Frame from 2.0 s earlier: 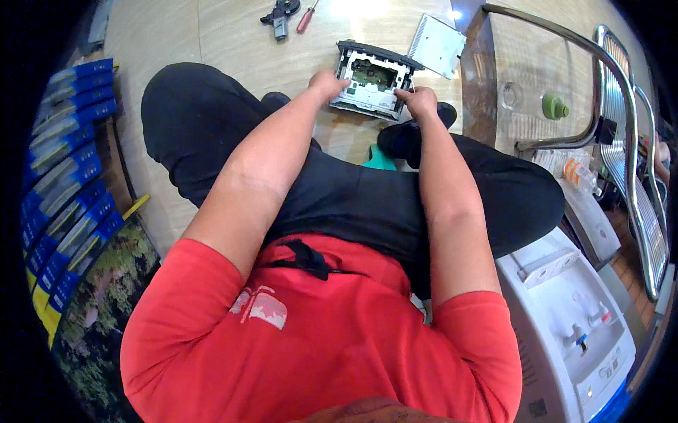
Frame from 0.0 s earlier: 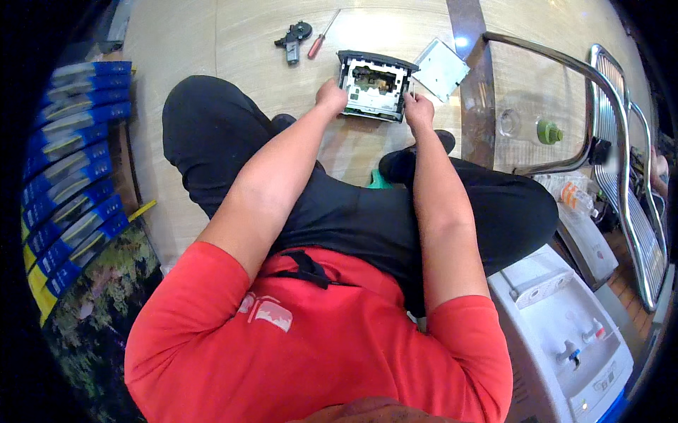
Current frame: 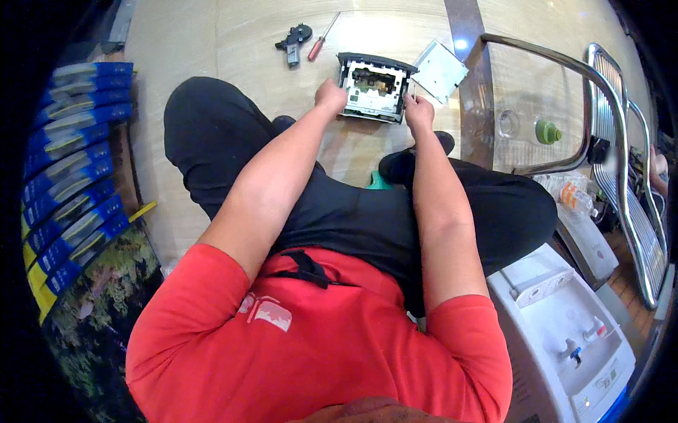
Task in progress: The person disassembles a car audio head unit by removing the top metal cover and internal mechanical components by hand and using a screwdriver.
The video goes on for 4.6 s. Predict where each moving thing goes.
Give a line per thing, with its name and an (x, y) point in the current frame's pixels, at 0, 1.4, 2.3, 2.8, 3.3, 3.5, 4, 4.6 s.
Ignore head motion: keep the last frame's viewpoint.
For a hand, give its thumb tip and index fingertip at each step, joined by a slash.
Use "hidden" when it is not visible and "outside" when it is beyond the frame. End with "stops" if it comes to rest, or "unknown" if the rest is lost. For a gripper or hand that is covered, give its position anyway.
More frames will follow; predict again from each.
black-handled screwdriver: (413, 98) (446, 77) (447, 81) (442, 81) (438, 39) outside outside (516, 28)
left hand: (343, 89)/(335, 76) (306, 25)/outside (324, 25)/outside (331, 23)/outside outside outside outside outside/(452, 2)
right hand: (407, 94)/(409, 101) (441, 78)/(451, 78) (444, 83)/(448, 83) (436, 84)/(441, 87) (442, 33)/(438, 36) outside outside (488, 12)/outside

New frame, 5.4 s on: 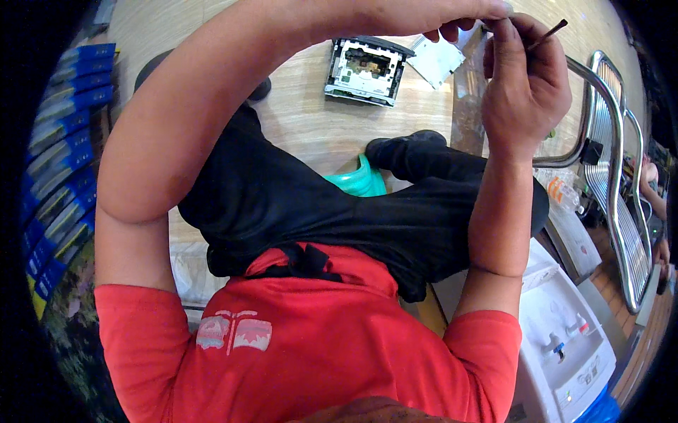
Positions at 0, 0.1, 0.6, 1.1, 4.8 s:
black-handled screwdriver: (532, 47) (531, 47) (528, 50) (514, 53) hidden
left hand: (511, 7)/(489, 25) (517, 3)/(492, 20) (512, 11)/(485, 24) (491, 15)/(466, 30) unknown
right hand: (506, 25)/(505, 15) (506, 27)/(505, 17) (501, 27)/(500, 19) (487, 34)/(486, 25) (400, 104)/(403, 104)

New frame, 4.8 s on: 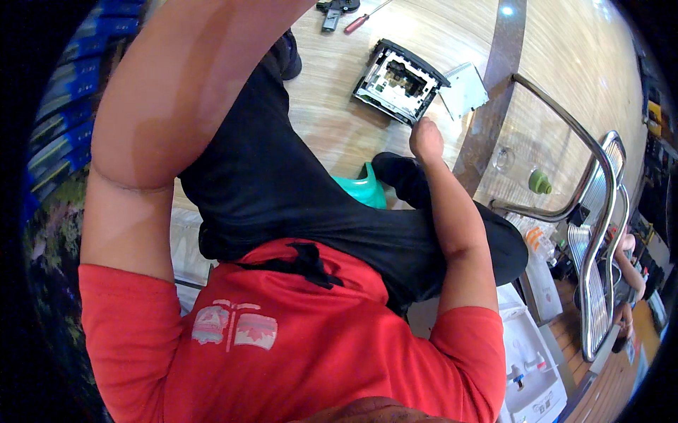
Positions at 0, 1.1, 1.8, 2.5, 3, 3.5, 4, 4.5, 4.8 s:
black-handled screwdriver: hidden hidden hidden hidden hidden hidden (446, 110) (454, 119) (441, 140)
right hand: (421, 127)/(423, 128) (421, 127)/(422, 129) (419, 126)/(423, 126) (419, 126)/(421, 128) (419, 124)/(423, 128) (420, 125)/(423, 128) (440, 114)/(443, 123) (455, 126)/(456, 114) (444, 144)/(446, 136)

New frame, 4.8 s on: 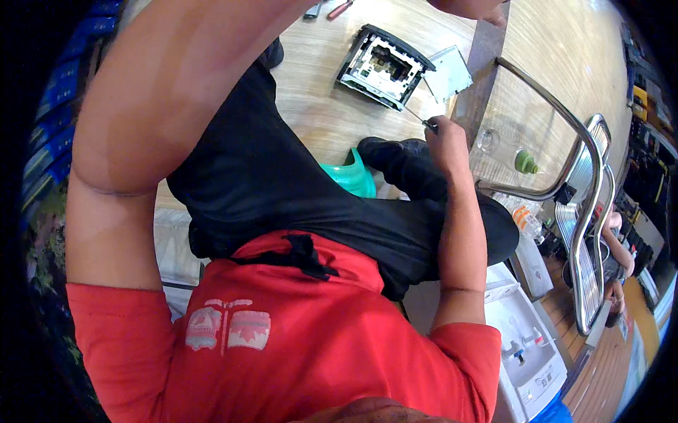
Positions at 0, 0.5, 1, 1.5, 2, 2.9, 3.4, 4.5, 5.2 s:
black-handled screwdriver: (427, 123) (420, 114) (418, 113) (419, 113) (417, 112) (413, 110) (412, 111) (409, 107) (408, 104)
left hand: (502, 15)/outside (487, 18)/outside (492, 21)/(479, 1) (488, 25)/(476, 4) outside outside outside outside (501, 11)/outside
right hand: (430, 127)/(433, 119) (421, 116)/(425, 113) (419, 116)/(423, 114) (420, 114)/(424, 114) (420, 109)/(423, 110) (418, 113)/(421, 109) (418, 113)/(420, 105) stops

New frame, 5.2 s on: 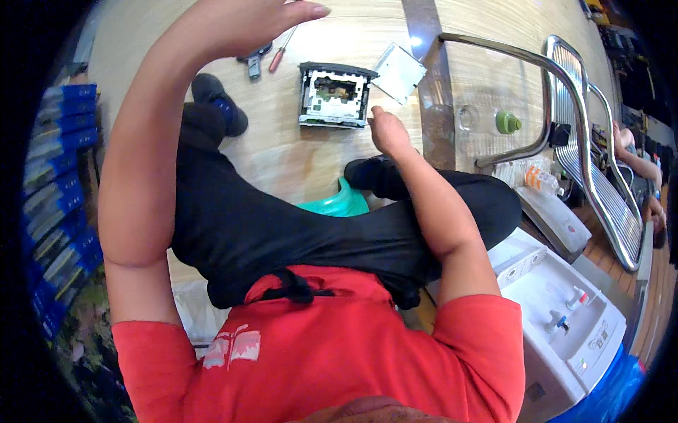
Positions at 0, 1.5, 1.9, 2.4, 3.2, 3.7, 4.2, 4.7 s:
left hand: (329, 6)/outside (323, 10)/(311, 2) (320, 9)/(310, 0) (320, 10)/outside (317, 16)/outside (323, 17)/outside stops

